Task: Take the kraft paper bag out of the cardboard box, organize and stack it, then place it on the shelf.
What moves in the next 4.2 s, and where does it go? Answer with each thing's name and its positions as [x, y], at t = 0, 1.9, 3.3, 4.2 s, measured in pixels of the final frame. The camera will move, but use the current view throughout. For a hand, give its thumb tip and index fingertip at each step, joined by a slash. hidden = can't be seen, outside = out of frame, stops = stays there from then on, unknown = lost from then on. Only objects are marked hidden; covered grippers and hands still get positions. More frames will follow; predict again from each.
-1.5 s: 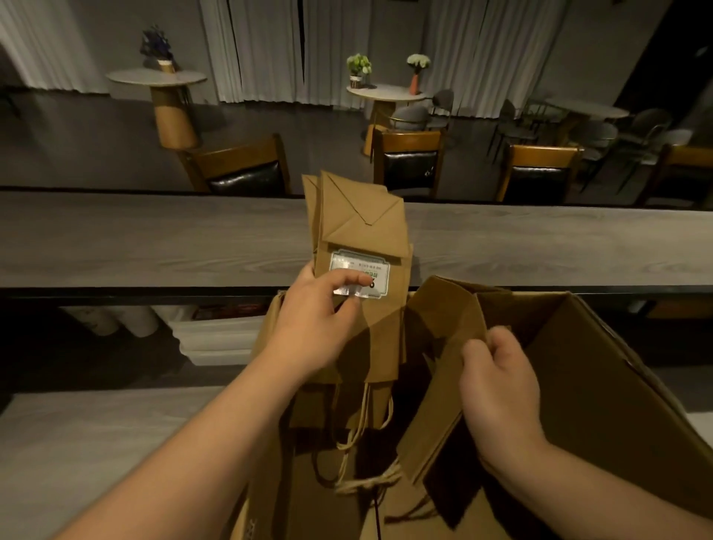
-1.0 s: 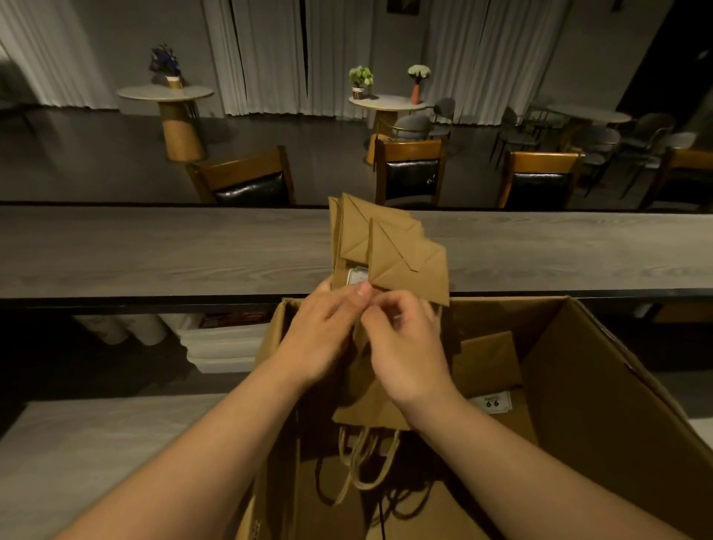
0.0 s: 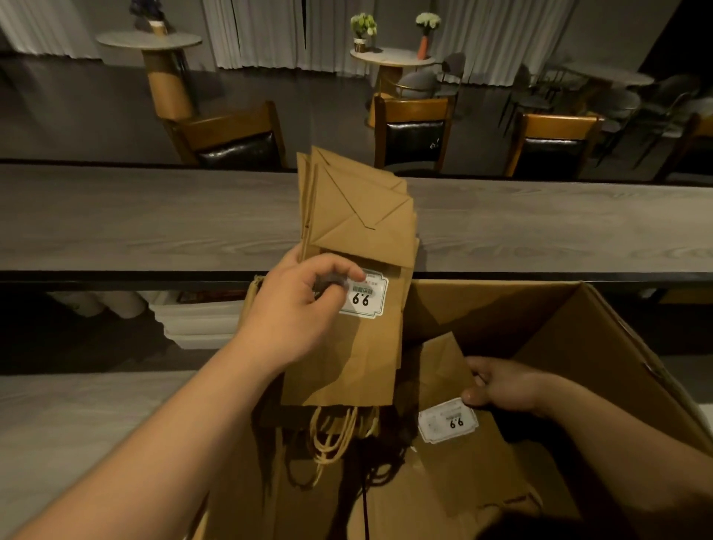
stack of kraft paper bags: [352, 284] [350, 288] [295, 284] outside
kraft paper bag with label: [457, 421] [336, 289] hidden hidden
left hand: [346, 282]/[369, 275] [334, 278]/[303, 237] [236, 253]/[246, 236] outside
right hand: [460, 396]/[446, 379] [419, 475]/[415, 451] [248, 232]/[253, 160] outside

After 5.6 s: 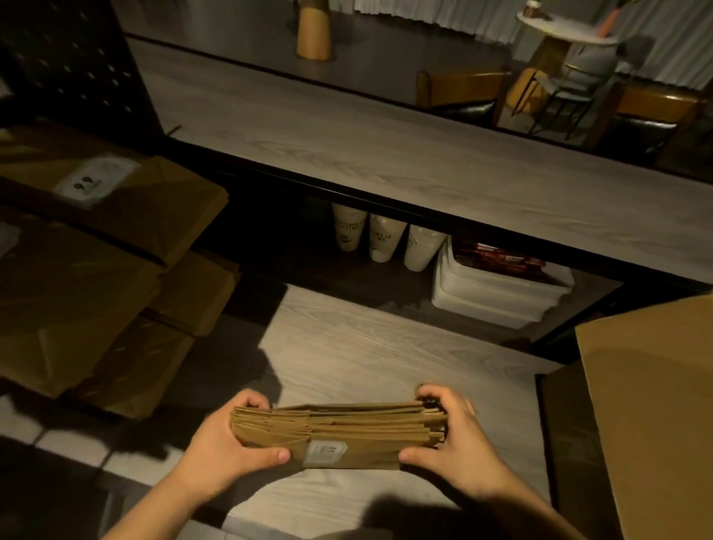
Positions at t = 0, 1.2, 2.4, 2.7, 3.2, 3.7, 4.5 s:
stack of kraft paper bags: [338, 434] [350, 435] [367, 384] [319, 406] [309, 382] [311, 363] [205, 336]
left hand: [289, 461]/[267, 420] [314, 461]/[290, 432] [360, 401]/[341, 371] [304, 367]/[294, 348] [275, 339]/[262, 334] [275, 338]/[253, 342] [130, 313]/[111, 318]
right hand: [398, 458]/[411, 400] [372, 440]/[368, 395] [361, 352]/[371, 330] [308, 373]/[320, 340] [346, 383]/[326, 371] [347, 382]/[349, 373] [243, 345]/[263, 331]

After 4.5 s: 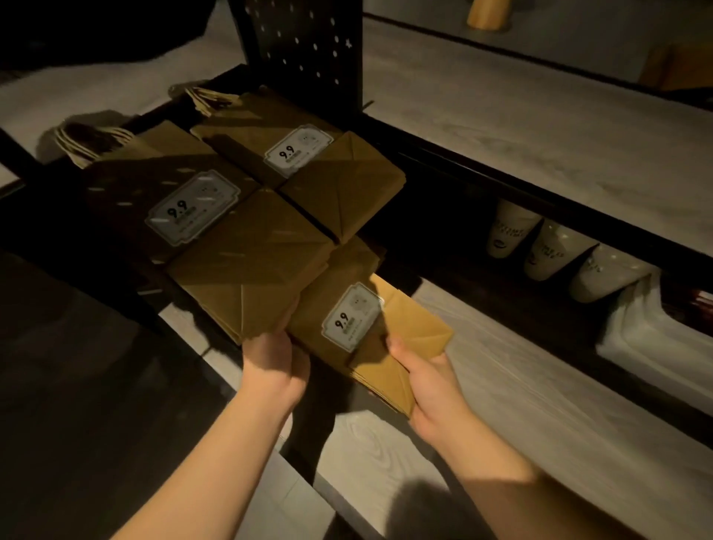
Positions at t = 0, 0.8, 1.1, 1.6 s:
stack of kraft paper bags: [351, 317] [307, 316] [285, 323] [292, 336]
left hand: [300, 281]/[278, 277] [270, 322]/[283, 331] [245, 350]/[270, 344] [260, 360]/[294, 352]
right hand: [384, 338]/[399, 326] [305, 309]/[324, 316] [289, 319]/[325, 315] [326, 321]/[318, 344]

